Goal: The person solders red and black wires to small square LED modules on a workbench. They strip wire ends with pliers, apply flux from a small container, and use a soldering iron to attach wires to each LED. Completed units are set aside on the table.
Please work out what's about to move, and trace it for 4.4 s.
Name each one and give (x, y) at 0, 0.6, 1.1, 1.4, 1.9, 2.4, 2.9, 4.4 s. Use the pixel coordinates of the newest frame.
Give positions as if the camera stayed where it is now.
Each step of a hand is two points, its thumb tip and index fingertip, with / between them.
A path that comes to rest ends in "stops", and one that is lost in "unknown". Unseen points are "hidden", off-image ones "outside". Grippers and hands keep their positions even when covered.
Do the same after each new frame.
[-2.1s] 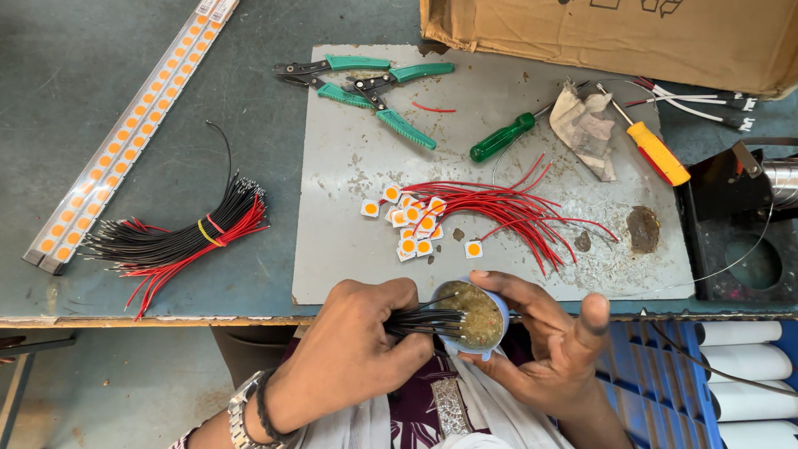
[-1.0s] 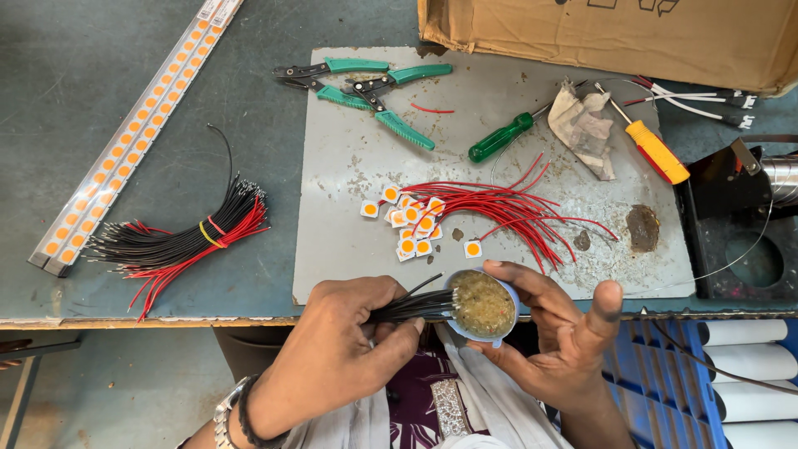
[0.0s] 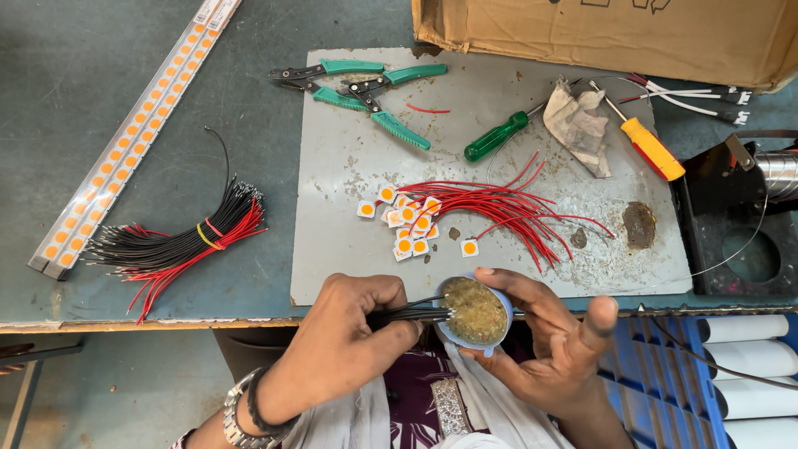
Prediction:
small blue flux container: (474, 313) (468, 314) (472, 310) (472, 310) (476, 304) (618, 211) (625, 198) (625, 198)
small bunch of black wires: (407, 314) (408, 309) (405, 308) (411, 309) (400, 305) (193, 257) (321, 265) (310, 197)
blue soldering iron: hidden hidden hidden hidden hidden hidden outside (678, 263)
left hand: (407, 330)/(383, 331) (409, 324)/(384, 324) (404, 324)/(379, 323) (413, 325)/(388, 323) (403, 320)/(377, 319) (232, 247)/(219, 243) (337, 259)/(325, 261) (321, 198)/(312, 189)
right hand: (468, 344)/(601, 299) (464, 348)/(594, 309) (466, 341)/(597, 301) (465, 343)/(597, 300) (470, 338)/(602, 292) (588, 236)/(745, 205) (755, 256)/outside (726, 255)/(688, 254)

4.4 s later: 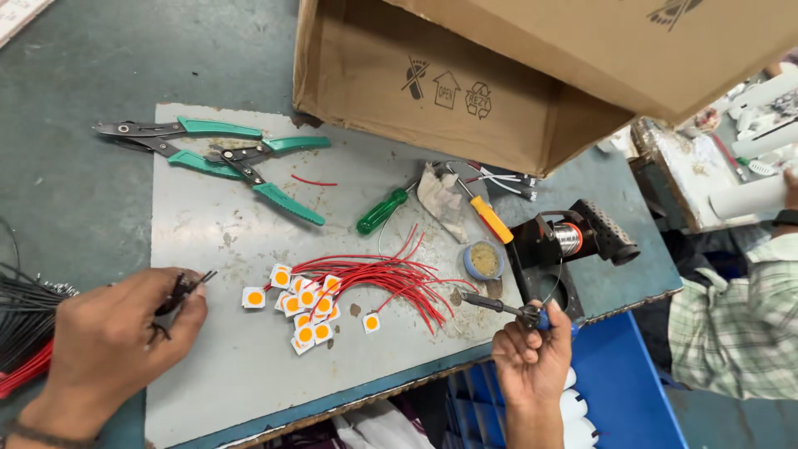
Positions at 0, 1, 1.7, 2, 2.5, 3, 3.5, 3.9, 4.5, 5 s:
small bunch of black wires: (178, 294) (154, 313) (158, 317) (162, 317) (163, 319) (153, 321) (183, 300) (221, 324) (228, 327) (239, 331)
blue soldering iron: (534, 317) (615, 352) (577, 351) (574, 347) (570, 340) (574, 330) (543, 313) (505, 299) (442, 312) (396, 305)
left hand: (196, 293)/(180, 283) (180, 312)/(172, 301) (184, 311)/(172, 302) (184, 309)/(174, 298) (184, 306)/(173, 305) (192, 312)/(188, 300) (201, 312)/(192, 292) (219, 344)/(228, 307) (228, 344)/(233, 307) (237, 351)/(224, 323)
right hand: (557, 306)/(537, 308) (644, 362)/(628, 339) (583, 339)/(573, 341) (581, 336)/(572, 339) (579, 328)/(570, 331) (596, 321)/(582, 328) (565, 303)/(545, 314) (533, 287)/(516, 304) (457, 297)/(452, 307) (396, 291)/(393, 292)

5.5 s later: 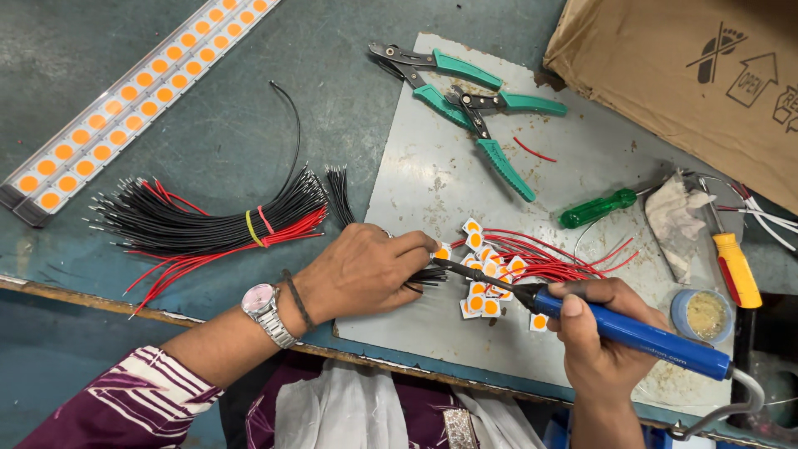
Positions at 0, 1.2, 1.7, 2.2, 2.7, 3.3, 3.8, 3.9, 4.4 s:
small bunch of black wires: (425, 276) (426, 275) (427, 275) (426, 276) (400, 236) (407, 242) (407, 250) (407, 246) (406, 242)
blue soldering iron: (574, 311) (568, 310) (583, 315) (648, 327) (654, 330) (643, 324) (635, 330) stops
square LED module with red lead: (441, 253) (441, 254) (441, 253) (442, 254) (441, 227) stops
left hand: (415, 289)/(410, 265) (415, 290)/(411, 265) (416, 290)/(412, 264) (415, 289)/(412, 263) (405, 247)/(406, 226) (417, 254)/(414, 228) (424, 260)/(421, 238) (423, 258)/(416, 238) (419, 257)/(428, 235)
right hand: (571, 296)/(567, 289) (565, 297)/(562, 289) (583, 300)/(578, 292) (666, 316)/(659, 318) (689, 332)/(669, 325) (668, 326)/(644, 318) (664, 331)/(633, 322) stops

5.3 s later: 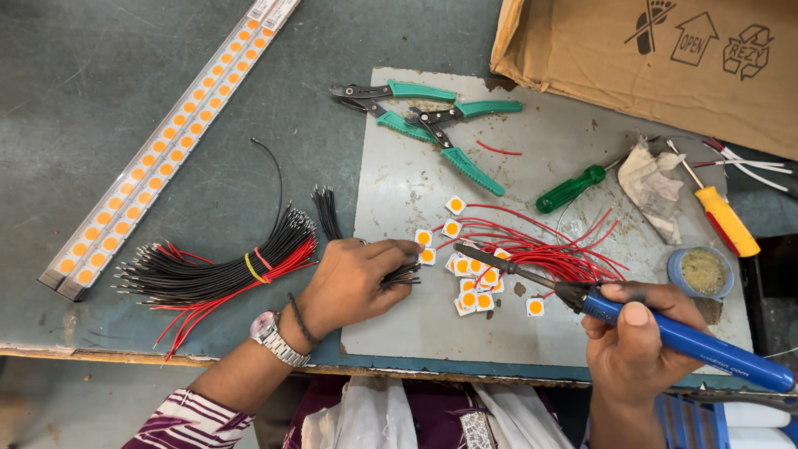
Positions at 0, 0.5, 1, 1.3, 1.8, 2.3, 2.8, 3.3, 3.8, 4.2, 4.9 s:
small bunch of black wires: (399, 274) (403, 274) (406, 276) (406, 276) (406, 272) (407, 273) (407, 271) (383, 257) (372, 235) (384, 222) (368, 234)
blue soldering iron: (617, 312) (588, 310) (543, 291) (535, 291) (546, 290) (534, 288) (559, 288) (595, 247) (514, 198) (475, 174) (450, 271)
square LED module with red lead: (426, 256) (428, 256) (428, 257) (427, 257) (428, 256) (428, 256) (427, 256) (416, 241) (405, 203) (411, 189) (411, 189)
left hand: (405, 287)/(405, 267) (406, 287)/(410, 262) (405, 289)/(408, 267) (407, 288)/(408, 267) (409, 285)/(405, 266) (411, 282)/(410, 265) (411, 283)/(412, 263) (392, 264)/(386, 252) (391, 244)/(382, 221) (393, 237)/(383, 226) (378, 248)/(367, 249)
right hand: (638, 308)/(621, 304) (596, 297)/(586, 293) (531, 281)/(530, 276) (521, 279)/(521, 275) (531, 276)/(529, 274) (512, 277)/(516, 275) (547, 275)/(543, 271) (582, 272)/(584, 241) (486, 236)/(501, 197) (448, 219)/(460, 175) (426, 307)/(437, 280)

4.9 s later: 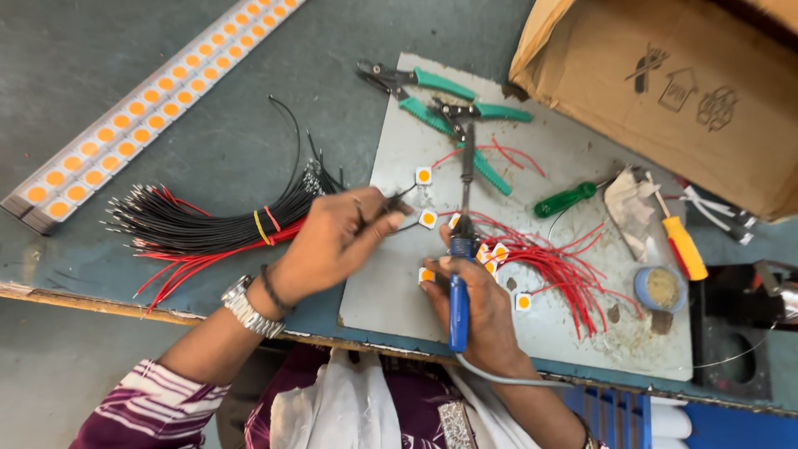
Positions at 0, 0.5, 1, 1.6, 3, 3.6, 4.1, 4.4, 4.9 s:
small bunch of black wires: (384, 210) (395, 300) (397, 304) (406, 307) (363, 303) (358, 305) (368, 307) (406, 306) (409, 306)
blue soldering iron: (460, 256) (476, 258) (477, 267) (476, 269) (771, 420) (760, 399) (769, 410) (737, 407) (555, 333)
square LED module with red lead: (426, 276) (433, 273) (433, 283) (433, 286) (393, 284) (388, 285) (397, 287) (430, 287) (430, 287)
left hand: (393, 224)/(380, 225) (400, 310)/(407, 287) (397, 312)/(414, 283) (406, 322)/(404, 297) (377, 305)/(377, 286) (367, 305)/(363, 291) (375, 308)/(372, 291) (402, 322)/(410, 290) (407, 319)/(405, 300)
right hand: (429, 288)/(451, 261) (435, 286)/(464, 257) (439, 295)/(468, 268) (440, 299)/(465, 269) (786, 409)/(770, 404) (770, 387)/(756, 380) (786, 404)/(770, 399) (767, 406)/(759, 411) (546, 318)/(540, 314)

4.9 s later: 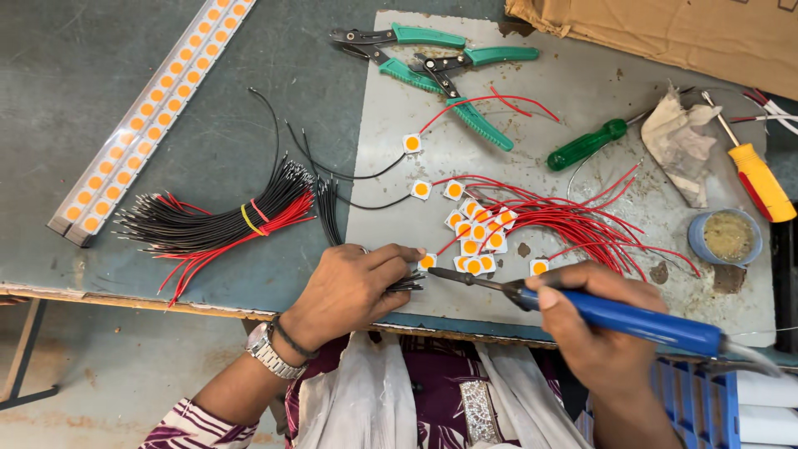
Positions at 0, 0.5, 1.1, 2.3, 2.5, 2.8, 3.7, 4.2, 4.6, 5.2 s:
small bunch of black wires: (405, 283) (406, 283) (408, 281) (409, 282) (407, 283) (407, 284) (380, 252) (382, 238) (391, 210) (388, 221)
blue soldering iron: (561, 303) (552, 302) (542, 298) (559, 306) (560, 306) (618, 285) (468, 193) (467, 238) stops
square LED module with red lead: (426, 262) (426, 261) (426, 261) (426, 261) (426, 261) (427, 262) (400, 198) (399, 199) (399, 193) (399, 193)
square LED module with red lead: hidden hidden hidden hidden hidden (455, 219) (438, 210) (425, 255) stops
left hand: (405, 297)/(400, 277) (405, 297)/(400, 276) (406, 298)/(401, 275) (409, 296)/(404, 273) (408, 298)/(404, 274) (408, 298)/(404, 273) (388, 264)/(392, 240) (387, 252)/(386, 243) (398, 227)/(390, 225) (395, 243)/(402, 221)
right hand: (549, 287)/(544, 282) (529, 287)/(525, 281) (518, 285)/(517, 279) (538, 292)/(536, 282) (542, 292)/(542, 285) (617, 268)/(608, 259) (441, 239)/(458, 193) (433, 281)/(449, 241) stops

